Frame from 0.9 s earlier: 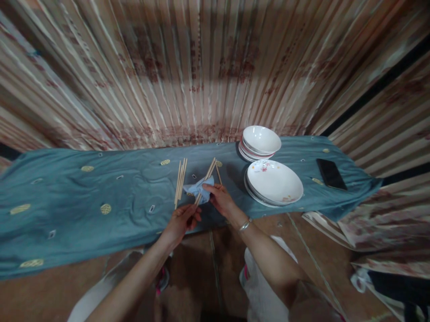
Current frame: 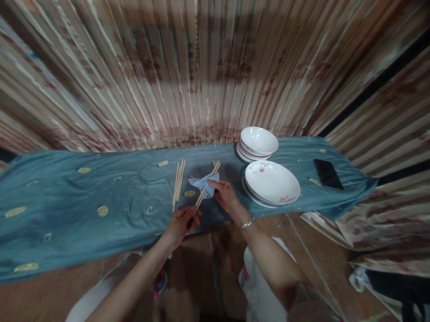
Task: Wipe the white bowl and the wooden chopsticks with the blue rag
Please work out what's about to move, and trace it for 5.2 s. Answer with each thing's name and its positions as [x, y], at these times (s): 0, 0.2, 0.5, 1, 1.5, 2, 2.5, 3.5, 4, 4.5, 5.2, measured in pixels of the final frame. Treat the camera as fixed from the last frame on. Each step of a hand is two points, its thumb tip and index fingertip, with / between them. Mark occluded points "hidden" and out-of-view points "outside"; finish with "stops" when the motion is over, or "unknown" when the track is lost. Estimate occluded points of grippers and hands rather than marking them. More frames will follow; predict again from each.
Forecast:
blue rag: [205, 184] [208, 181] [212, 178] [200, 186] [193, 194] [196, 192] [200, 192] [192, 222] [194, 222] [199, 230] [205, 219]
pair of wooden chopsticks: [205, 190] [206, 191] [206, 192] [204, 185] [201, 180] [204, 177] [207, 174] [189, 205] [190, 204] [188, 198] [199, 189]
left hand: [199, 206]/[200, 215] [200, 207]/[200, 216] [199, 208]/[199, 217] [198, 205]/[198, 214] [195, 202]/[198, 209] [199, 203]/[200, 208] [193, 199]/[194, 206] [192, 196]/[191, 196] [192, 193]/[192, 194] [190, 191]/[190, 191] [205, 194]/[202, 194]
right hand: [208, 181]/[208, 183] [212, 177]/[210, 180] [216, 174]/[215, 178] [203, 183]/[203, 185] [195, 192]/[196, 196] [199, 190]/[199, 193] [201, 189]/[201, 191] [192, 220]/[193, 221] [194, 216]/[196, 219] [197, 224]/[198, 227] [202, 213]/[204, 216]

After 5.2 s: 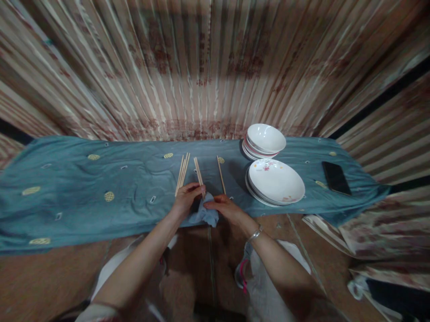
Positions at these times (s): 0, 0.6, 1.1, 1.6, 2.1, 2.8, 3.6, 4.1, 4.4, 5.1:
blue rag: [205, 212] [231, 202] [226, 201] [226, 200] [225, 199] [224, 198] [227, 198] [228, 198] [229, 203] [216, 202]
pair of wooden chopsticks: [201, 182] [219, 177] [220, 172] [224, 173] [228, 174] [218, 172] [222, 174] [225, 172] [216, 173] [216, 173]
left hand: [207, 188]/[204, 187] [220, 180]/[216, 181] [217, 177]/[218, 174] [220, 175]/[221, 173] [222, 179]/[222, 177] [211, 176]/[209, 174] [218, 180]/[220, 179] [223, 181]/[226, 178] [200, 179]/[203, 178] [186, 183]/[184, 182]
right hand: [203, 206]/[204, 209] [229, 200]/[225, 197] [226, 192]/[220, 179] [226, 191]/[219, 179] [226, 191]/[220, 178] [226, 191]/[220, 179] [227, 192]/[220, 181] [229, 191]/[222, 178] [233, 195]/[226, 181] [217, 195]/[211, 181]

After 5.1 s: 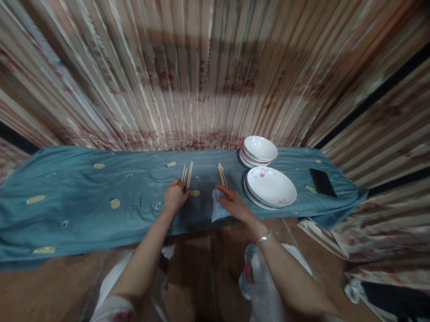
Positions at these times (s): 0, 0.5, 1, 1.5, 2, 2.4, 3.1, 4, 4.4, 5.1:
blue rag: [219, 207] [212, 190] [212, 184] [205, 188] [197, 194] [199, 191] [195, 193] [215, 177] [210, 181] [217, 176]
pair of wooden chopsticks: [188, 179] [190, 180] [182, 164] [196, 171] [203, 178] [205, 177] [200, 179] [205, 191] [203, 190] [208, 189]
left hand: [189, 190]/[187, 189] [184, 187]/[187, 189] [186, 180]/[186, 182] [199, 189]/[199, 190] [199, 194]/[201, 200] [199, 194]/[199, 197] [196, 192]/[194, 201] [200, 203]/[197, 208] [200, 201]/[198, 206] [203, 203]/[202, 209]
right hand: [220, 200]/[213, 188] [214, 186]/[215, 177] [216, 177]/[216, 179] unknown

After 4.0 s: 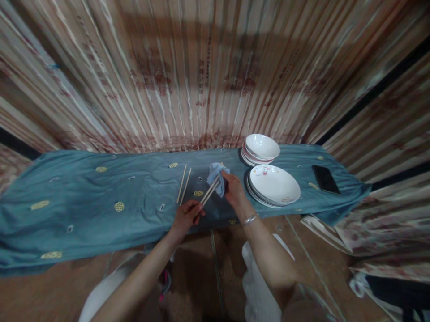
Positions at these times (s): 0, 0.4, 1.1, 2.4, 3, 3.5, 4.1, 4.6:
blue rag: [218, 177] [213, 181] [220, 176] [222, 179] [225, 178] [210, 190] [214, 192] [207, 216]
pair of wooden chopsticks: [210, 191] [208, 191] [213, 190] [215, 190] [217, 191] [215, 181] [221, 179] [204, 197]
left hand: [204, 204]/[201, 208] [204, 201]/[202, 206] [208, 203]/[206, 209] [212, 201]/[210, 205] [212, 201]/[211, 206] [211, 196]/[210, 200] [204, 191]/[204, 190] [204, 191]/[204, 190]
right hand: [221, 171]/[219, 172] [216, 174]/[216, 178] [223, 169]/[221, 170] [225, 172]/[224, 174] [229, 171]/[227, 174] [211, 185]/[210, 190] [216, 185]/[214, 189] [205, 206]/[202, 208]

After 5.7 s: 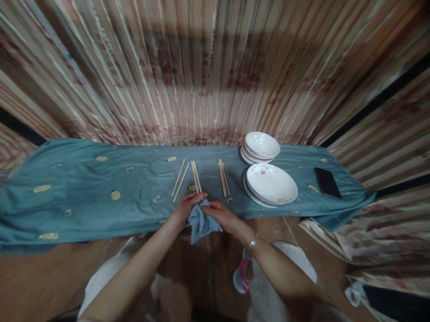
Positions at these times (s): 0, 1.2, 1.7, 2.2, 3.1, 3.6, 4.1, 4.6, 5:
blue rag: [203, 221] [205, 186] [203, 185] [216, 177] [208, 183] [214, 179] [216, 177] [203, 186] [202, 188]
pair of wooden chopsticks: [200, 189] [209, 182] [206, 182] [208, 191] [212, 180] [211, 186] [207, 192] [208, 180] [208, 179]
right hand: [201, 208]/[198, 213] [208, 182]/[206, 186] [204, 180]/[203, 184] [218, 171]/[217, 172] [211, 177]/[207, 182] [217, 173]/[214, 174] [218, 171]/[215, 174] [205, 180]/[201, 185] [204, 182]/[202, 189]

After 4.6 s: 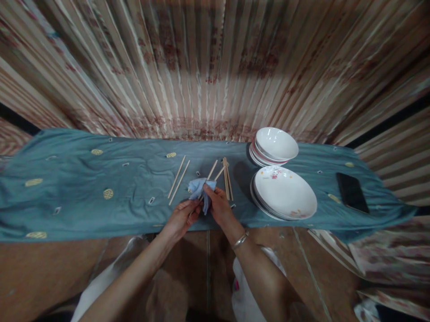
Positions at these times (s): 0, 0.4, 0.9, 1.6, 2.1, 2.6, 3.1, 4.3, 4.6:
blue rag: [202, 191] [201, 193] [202, 206] [200, 222] [201, 225] [195, 234] [198, 228] [214, 208] [215, 207]
pair of wooden chopsticks: [208, 184] [208, 183] [204, 197] [200, 215] [201, 216] [184, 197] [194, 191] [220, 176] [221, 176]
left hand: [202, 201]/[201, 206] [203, 201]/[202, 206] [192, 193]/[192, 189] [198, 199]/[199, 200] [198, 199]/[198, 198] [185, 187]/[184, 187] [197, 193]/[197, 192] [219, 185]/[216, 177] [222, 183]/[221, 181]
right hand: [205, 184]/[200, 189] [203, 187]/[200, 194] [201, 198]/[198, 200] [195, 213]/[195, 216] [196, 214]/[196, 219] [190, 224]/[189, 230] [194, 216]/[195, 222] [214, 193]/[213, 197] [214, 190]/[211, 193]

